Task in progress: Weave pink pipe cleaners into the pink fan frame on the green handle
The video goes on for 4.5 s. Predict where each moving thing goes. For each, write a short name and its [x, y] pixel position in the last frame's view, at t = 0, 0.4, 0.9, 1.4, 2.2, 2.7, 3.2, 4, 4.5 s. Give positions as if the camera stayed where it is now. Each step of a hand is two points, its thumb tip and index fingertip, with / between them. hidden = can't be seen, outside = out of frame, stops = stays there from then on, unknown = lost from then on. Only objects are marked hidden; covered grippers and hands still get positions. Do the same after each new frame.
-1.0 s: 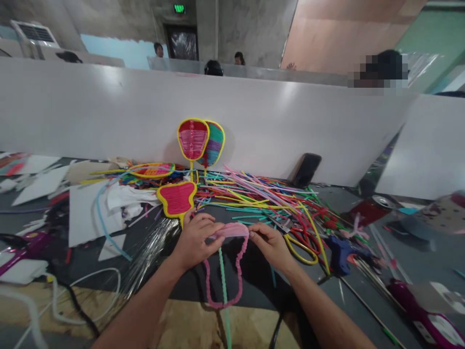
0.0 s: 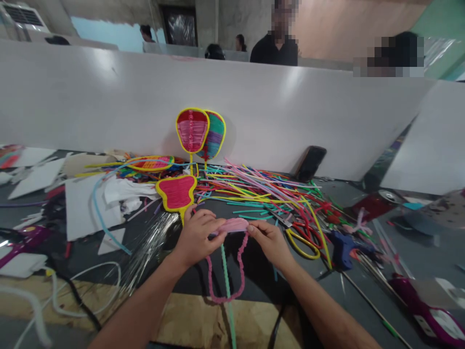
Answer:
pink fan frame with green handle: [225, 262] [225, 262] [226, 264] [232, 278] [235, 263] [237, 267] [241, 266] stops
left hand: [223, 230]/[226, 224] [224, 231]/[227, 225] [225, 232]/[228, 226] [235, 247]/[239, 238] [225, 222]/[220, 217] [228, 225]/[223, 223] [228, 230]/[221, 208] [225, 226]/[221, 227] [225, 227]/[216, 229]
right hand: [248, 227]/[243, 228] [247, 227]/[244, 229] [250, 228]/[250, 217] [239, 244]/[236, 233] [248, 233]/[245, 225] [244, 241]/[242, 224] [243, 246]/[242, 232] stops

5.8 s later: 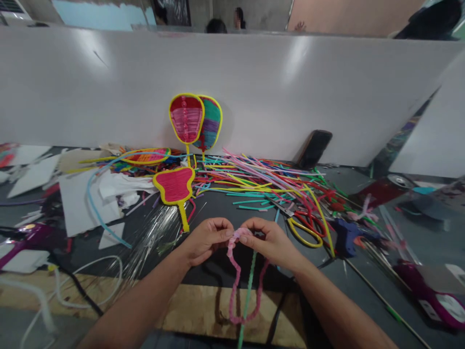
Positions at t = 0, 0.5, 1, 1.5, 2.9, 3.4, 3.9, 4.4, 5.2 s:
pink fan frame with green handle: [250, 273] [251, 270] [252, 264] [253, 267] [243, 259] stops
left hand: [235, 232]/[231, 234] [233, 229]/[235, 230] [234, 235]/[235, 224] [238, 232]/[238, 231] [226, 218]/[225, 227] stops
right hand: [240, 237]/[239, 235] [241, 234]/[241, 232] [243, 227]/[242, 227] [241, 229]/[241, 229] [241, 237]/[237, 241] stops

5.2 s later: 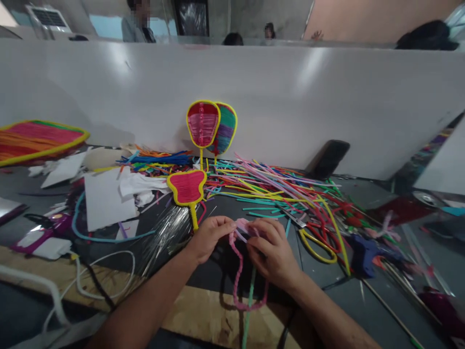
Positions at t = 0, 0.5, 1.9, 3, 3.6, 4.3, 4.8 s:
pink fan frame with green handle: [251, 267] [251, 268] [246, 247] [241, 245] [240, 242] [240, 241] [250, 246]
left hand: [238, 223]/[235, 233] [238, 225]/[234, 232] [225, 210]/[221, 217] [222, 207]/[218, 215] [222, 206]/[218, 216] [222, 205]/[216, 213] [227, 210]/[223, 216]
right hand: [253, 244]/[247, 245] [252, 244]/[247, 247] [276, 216]/[265, 214] [273, 224]/[262, 213] [278, 224]/[264, 209] [273, 220]/[264, 209] [273, 215]/[271, 206]

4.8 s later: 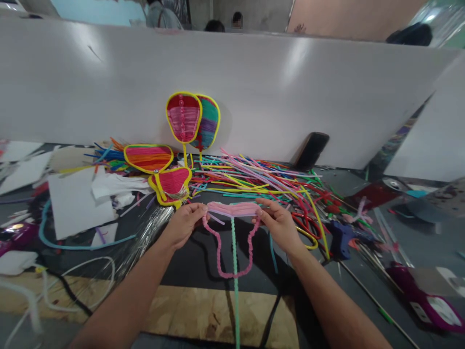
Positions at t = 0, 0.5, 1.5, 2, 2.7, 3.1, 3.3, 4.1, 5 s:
pink fan frame with green handle: [235, 241] [245, 260] [249, 265] [249, 266] [247, 254] [237, 250] [234, 247] [230, 243] [225, 259]
left hand: [210, 208]/[208, 214] [224, 217]/[222, 227] [228, 224]/[224, 234] [228, 227]/[224, 236] [219, 221]/[219, 227] [214, 216]/[212, 222] [211, 213]/[211, 220] [205, 211]/[206, 215] [239, 230]/[247, 215]
right hand: [257, 210]/[255, 201] [238, 233]/[238, 229] [241, 230]/[237, 233] [240, 231]/[237, 234] [274, 200]/[260, 204] [255, 219]/[250, 215] [253, 223]/[251, 202] [256, 218]/[249, 209] [253, 230]/[244, 228]

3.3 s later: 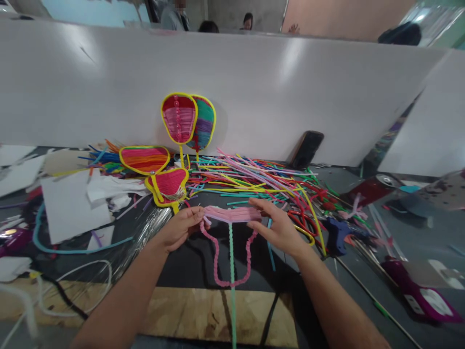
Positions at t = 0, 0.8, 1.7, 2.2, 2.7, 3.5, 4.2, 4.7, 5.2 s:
pink fan frame with green handle: [231, 246] [227, 242] [223, 259] [220, 262] [220, 265] [221, 268] [225, 263] [233, 262] [233, 265]
left hand: [208, 213]/[208, 220] [202, 212]/[203, 215] [236, 229]/[244, 215] [237, 230]/[244, 219] [228, 235]/[244, 219] [240, 237]/[250, 228] [238, 230]/[244, 228] [242, 227]/[245, 224] [245, 223]/[244, 228]
right hand: [250, 222]/[247, 201] [252, 217]/[245, 208] [249, 229]/[241, 227] [246, 232]/[242, 235] [244, 232]/[245, 240] [242, 237]/[237, 240] [249, 234]/[246, 228] [250, 236]/[243, 236] [252, 232]/[247, 233]

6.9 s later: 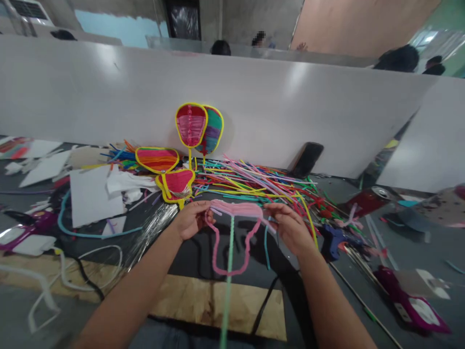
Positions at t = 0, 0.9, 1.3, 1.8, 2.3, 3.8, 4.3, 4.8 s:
pink fan frame with green handle: [232, 238] [246, 270] [250, 271] [257, 281] [245, 267] [230, 240] [232, 234] [225, 233]
left hand: [216, 206]/[212, 211] [240, 228]/[243, 221] [245, 238]/[247, 241] [252, 249]/[249, 251] [240, 227]/[236, 231] [227, 215]/[230, 213] [227, 216]/[229, 215] [217, 209]/[220, 209]
right hand: [277, 214]/[274, 207] [243, 238]/[237, 229] [246, 234]/[242, 228] [250, 231]/[249, 239] [252, 228]/[245, 230] [256, 217]/[253, 210] unknown

